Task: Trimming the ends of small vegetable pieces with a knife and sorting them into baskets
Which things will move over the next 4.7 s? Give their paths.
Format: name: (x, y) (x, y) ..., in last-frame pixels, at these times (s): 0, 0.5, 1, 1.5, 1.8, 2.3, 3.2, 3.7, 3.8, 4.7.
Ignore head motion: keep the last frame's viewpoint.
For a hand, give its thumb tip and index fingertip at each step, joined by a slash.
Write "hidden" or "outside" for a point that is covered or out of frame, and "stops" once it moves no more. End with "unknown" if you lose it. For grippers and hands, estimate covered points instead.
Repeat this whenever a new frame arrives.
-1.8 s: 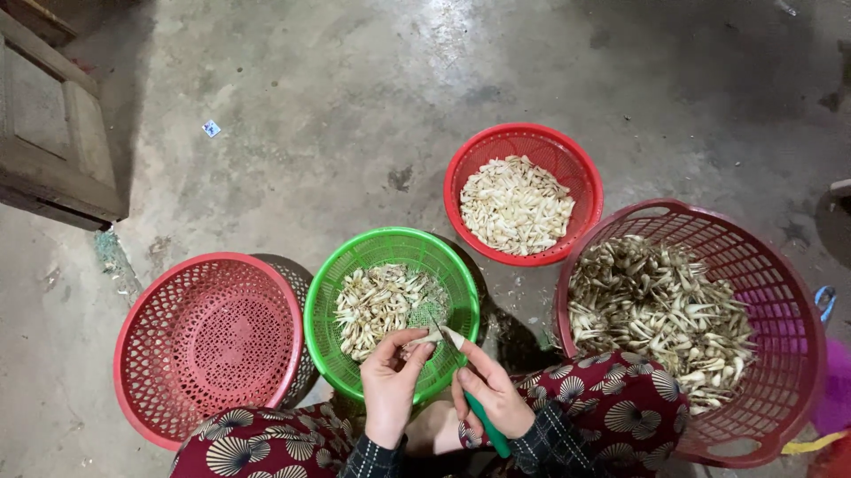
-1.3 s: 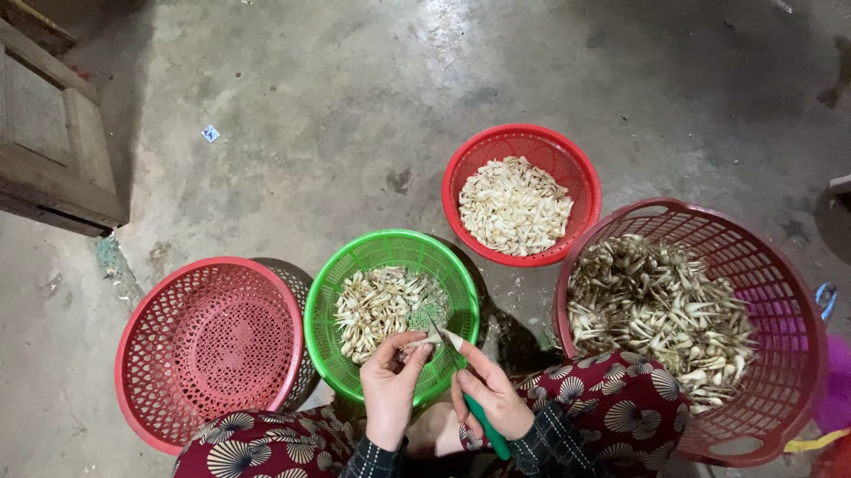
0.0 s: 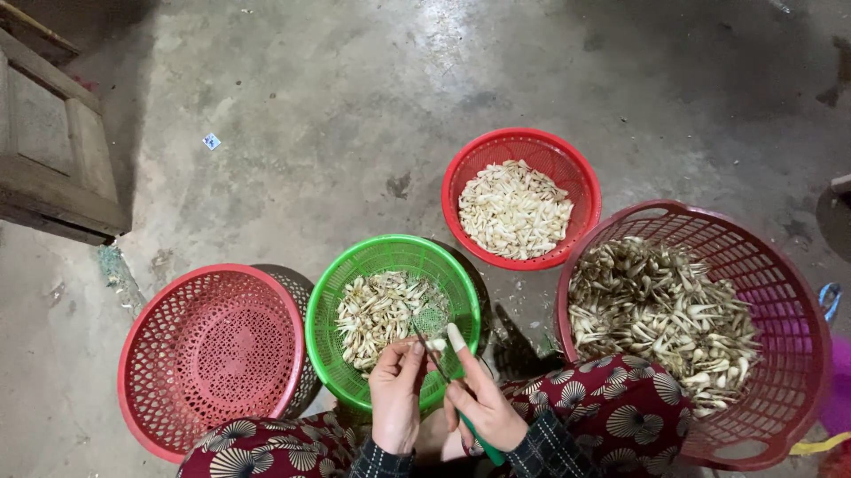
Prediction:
green-handled knife: (460, 405) (459, 393) (457, 392) (472, 397) (471, 392) (461, 379) (475, 398) (462, 376) (468, 375) (479, 396)
right hand: (448, 388)/(452, 328) (453, 378)/(451, 328) (450, 380)/(459, 320) (458, 379)/(458, 322) (464, 374)/(457, 327) (456, 382)/(442, 341) (462, 376)/(462, 324) (459, 379)/(449, 335) (463, 373)/(457, 328) (468, 373)/(457, 334)

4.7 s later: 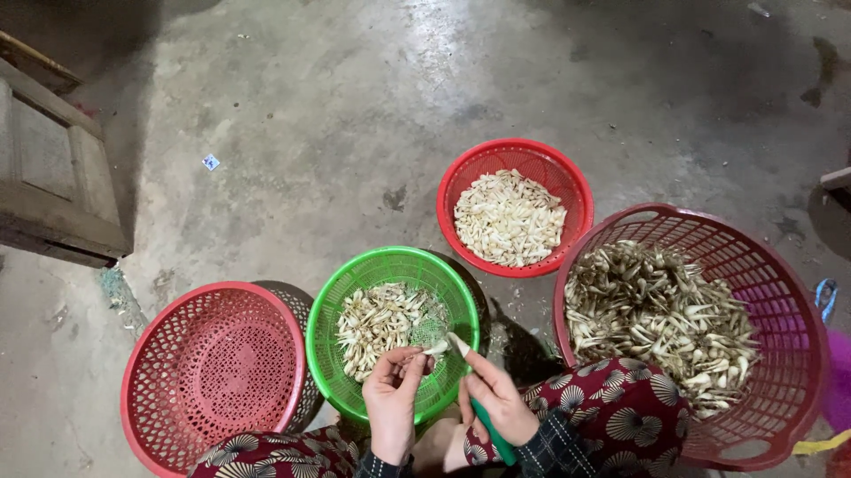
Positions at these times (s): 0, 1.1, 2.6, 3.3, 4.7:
green-handled knife: (479, 404) (484, 396) (461, 398) (467, 387) (475, 402)
right hand: (467, 380)/(456, 343) (473, 370)/(468, 330) (452, 388)/(457, 329) (462, 384)/(450, 344) (462, 387)/(452, 344)

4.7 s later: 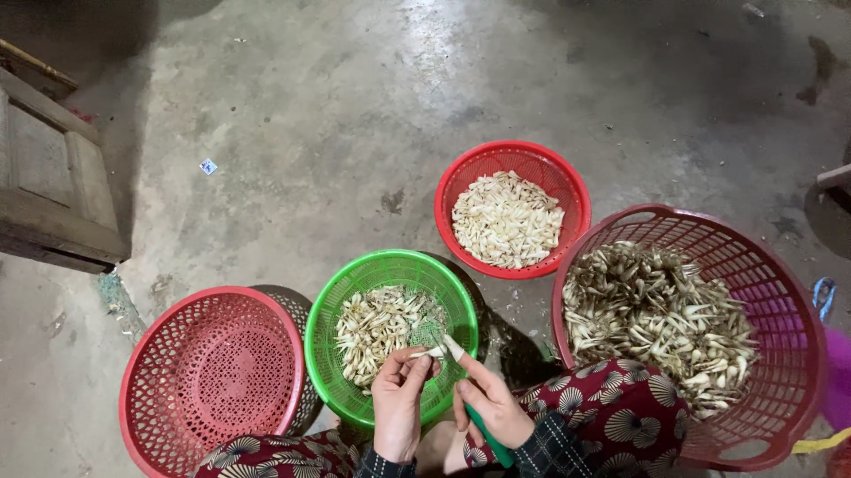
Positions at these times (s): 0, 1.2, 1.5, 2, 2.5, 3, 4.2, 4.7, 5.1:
right hand: (460, 389)/(449, 346) (465, 384)/(451, 350) (467, 374)/(454, 341) (456, 391)/(452, 338) (460, 387)/(454, 339) (458, 392)/(459, 335) (465, 384)/(453, 350) (464, 383)/(452, 348) (471, 374)/(465, 334)

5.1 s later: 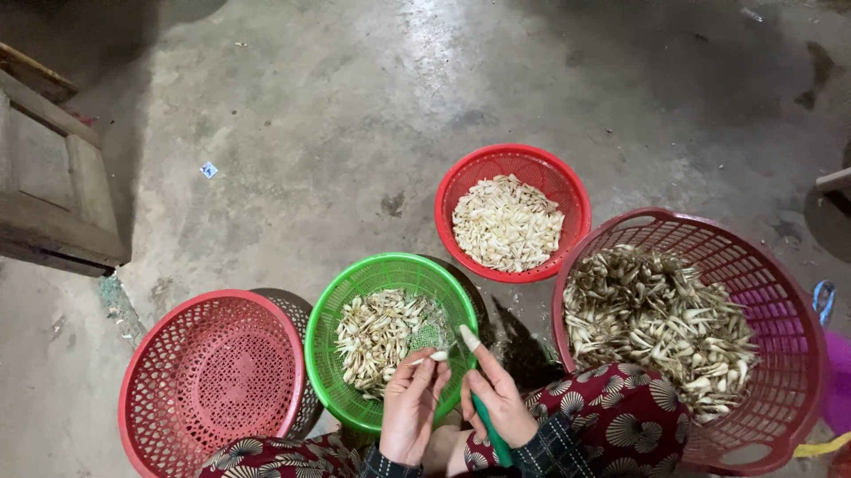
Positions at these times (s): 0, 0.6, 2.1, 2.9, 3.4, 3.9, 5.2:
green-handled knife: (477, 400) (470, 400) (470, 397) (491, 395) (513, 424) (467, 355) (455, 379)
left hand: (427, 365)/(433, 349) (422, 363)/(429, 347) (428, 361)/(431, 343) (465, 369)/(463, 365) (427, 332)/(427, 331) (425, 351)/(421, 345) (412, 349)/(417, 337)
right hand: (470, 376)/(464, 336) (462, 387)/(452, 349) (466, 383)/(454, 352) (486, 393)/(480, 353) (510, 394)/(510, 351) (455, 352)/(447, 308) (447, 381)/(437, 337)

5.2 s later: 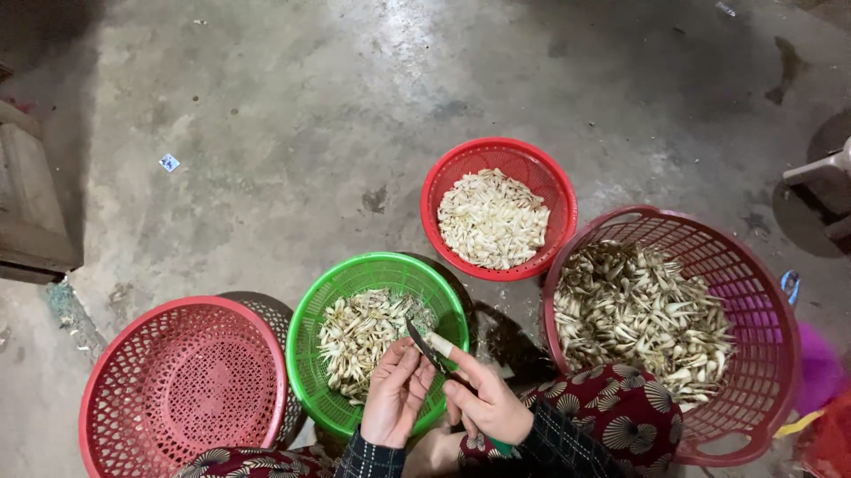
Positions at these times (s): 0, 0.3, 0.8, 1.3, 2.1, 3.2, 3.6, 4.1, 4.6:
green-handled knife: (457, 385) (457, 385) (457, 386) (463, 380) (460, 378) (483, 383) (455, 384) (456, 378) (458, 377)
small white shallot bulb: (419, 348) (419, 348) (421, 348) (424, 341) (439, 338) (432, 335) (436, 335) (437, 336) (431, 340)
right hand: (450, 388)/(437, 342) (449, 385)/(436, 342) (451, 385)/(439, 341) (452, 372)/(449, 321) (452, 378)/(451, 319) (469, 361)/(465, 310) (448, 381)/(447, 319) (452, 376)/(446, 322) (452, 372)/(440, 332)

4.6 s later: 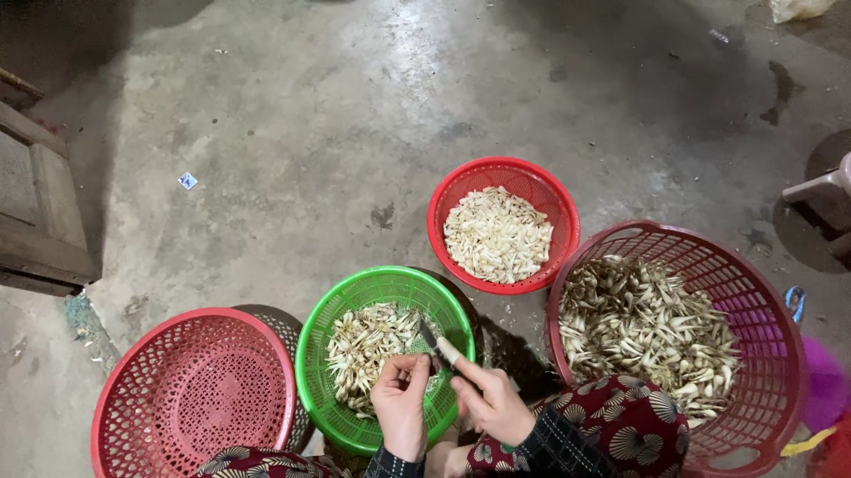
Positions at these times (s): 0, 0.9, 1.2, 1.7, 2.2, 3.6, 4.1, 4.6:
green-handled knife: (463, 386) (476, 398) (464, 393) (464, 393) (466, 386) (485, 399) (474, 393) (472, 396)
right hand: (457, 382)/(445, 342) (465, 382)/(452, 343) (458, 391)/(448, 340) (457, 391)/(447, 338) (458, 384)/(442, 342) (470, 376)/(459, 332) (468, 385)/(451, 346) (466, 392)/(450, 345)

